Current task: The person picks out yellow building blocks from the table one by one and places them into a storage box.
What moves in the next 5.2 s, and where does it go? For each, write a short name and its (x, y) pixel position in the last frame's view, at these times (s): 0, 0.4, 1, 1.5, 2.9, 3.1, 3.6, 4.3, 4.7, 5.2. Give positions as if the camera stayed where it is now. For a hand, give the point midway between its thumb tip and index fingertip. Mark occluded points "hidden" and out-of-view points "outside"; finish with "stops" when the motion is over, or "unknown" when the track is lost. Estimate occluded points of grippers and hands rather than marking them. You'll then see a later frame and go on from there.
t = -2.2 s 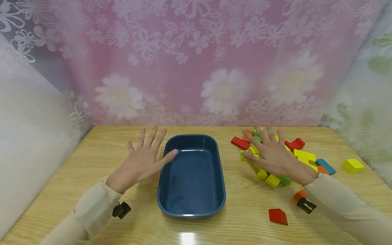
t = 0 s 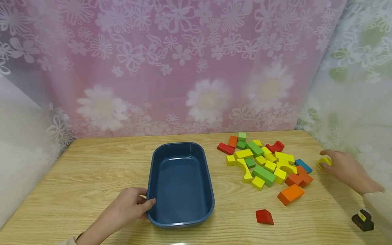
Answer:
yellow cube block: (325, 163) (324, 163) (322, 163) (293, 151) (200, 165) (196, 170) (192, 176) stops
right hand: (323, 159) (324, 162) (323, 160) (292, 151) (201, 165) (197, 170) (194, 176) (192, 181) (191, 175) (238, 143)

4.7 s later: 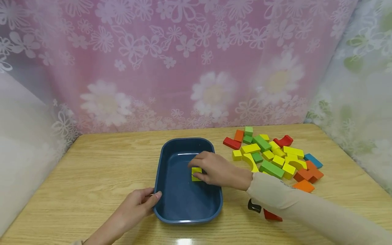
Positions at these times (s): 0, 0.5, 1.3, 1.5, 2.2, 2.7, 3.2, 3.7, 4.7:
small yellow square block: (265, 137) (264, 137) (263, 136) (265, 137) (262, 132) (238, 128) (208, 141) (195, 156) (194, 160)
right hand: (196, 171) (245, 138) (268, 137) (269, 138) (265, 135) (241, 132) (212, 143) (199, 157) (199, 161)

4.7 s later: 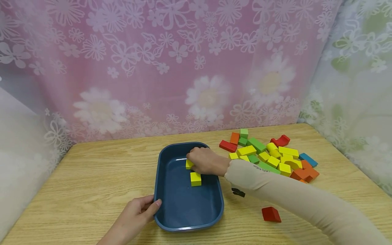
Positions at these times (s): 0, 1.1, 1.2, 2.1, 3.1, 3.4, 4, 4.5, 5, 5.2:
wide yellow rectangular block: (288, 152) (288, 152) (288, 152) (287, 151) (280, 137) (251, 138) (208, 165) (191, 182) (193, 192) (193, 194)
right hand: (195, 165) (242, 139) (255, 139) (293, 152) (284, 140) (257, 140) (214, 166) (198, 184) (200, 193) (201, 196)

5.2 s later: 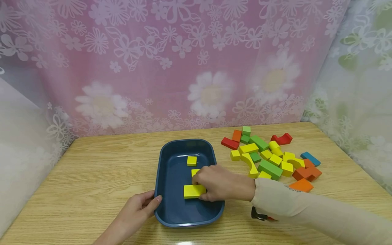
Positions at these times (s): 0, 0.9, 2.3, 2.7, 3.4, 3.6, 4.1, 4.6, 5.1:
yellow cylinder block: (274, 146) (274, 146) (273, 145) (273, 145) (271, 142) (267, 140) (236, 141) (202, 147) (183, 170)
right hand: (202, 193) (199, 192) (273, 145) (274, 146) (271, 144) (267, 142) (237, 142) (203, 150) (186, 171)

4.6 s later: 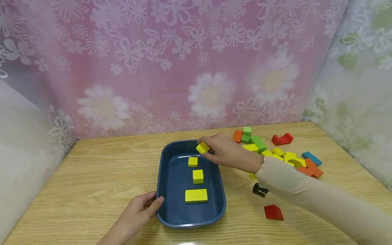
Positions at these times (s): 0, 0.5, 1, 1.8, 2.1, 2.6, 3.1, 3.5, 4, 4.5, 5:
yellow cylinder block: (203, 148) (184, 171) (184, 175) (188, 177) stops
yellow rectangular block: (251, 148) (251, 148) (251, 148) (251, 148) (249, 148) (247, 148) (246, 148) (244, 148) (217, 144) (200, 156) (198, 166)
right hand: (204, 150) (187, 171) (187, 176) (194, 163) (222, 143) (252, 148) (253, 150) (248, 147) (223, 144) (205, 155) (201, 166)

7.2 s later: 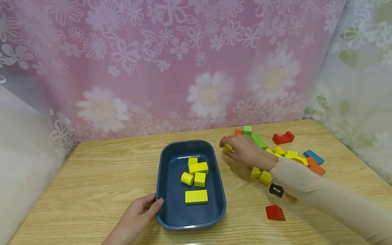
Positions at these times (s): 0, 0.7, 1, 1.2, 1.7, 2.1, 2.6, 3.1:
yellow cube block: (227, 148) (203, 153) (200, 158) stops
right hand: (226, 149) (203, 156) (200, 158) (201, 157) (204, 148) (233, 147) (251, 157) (250, 159)

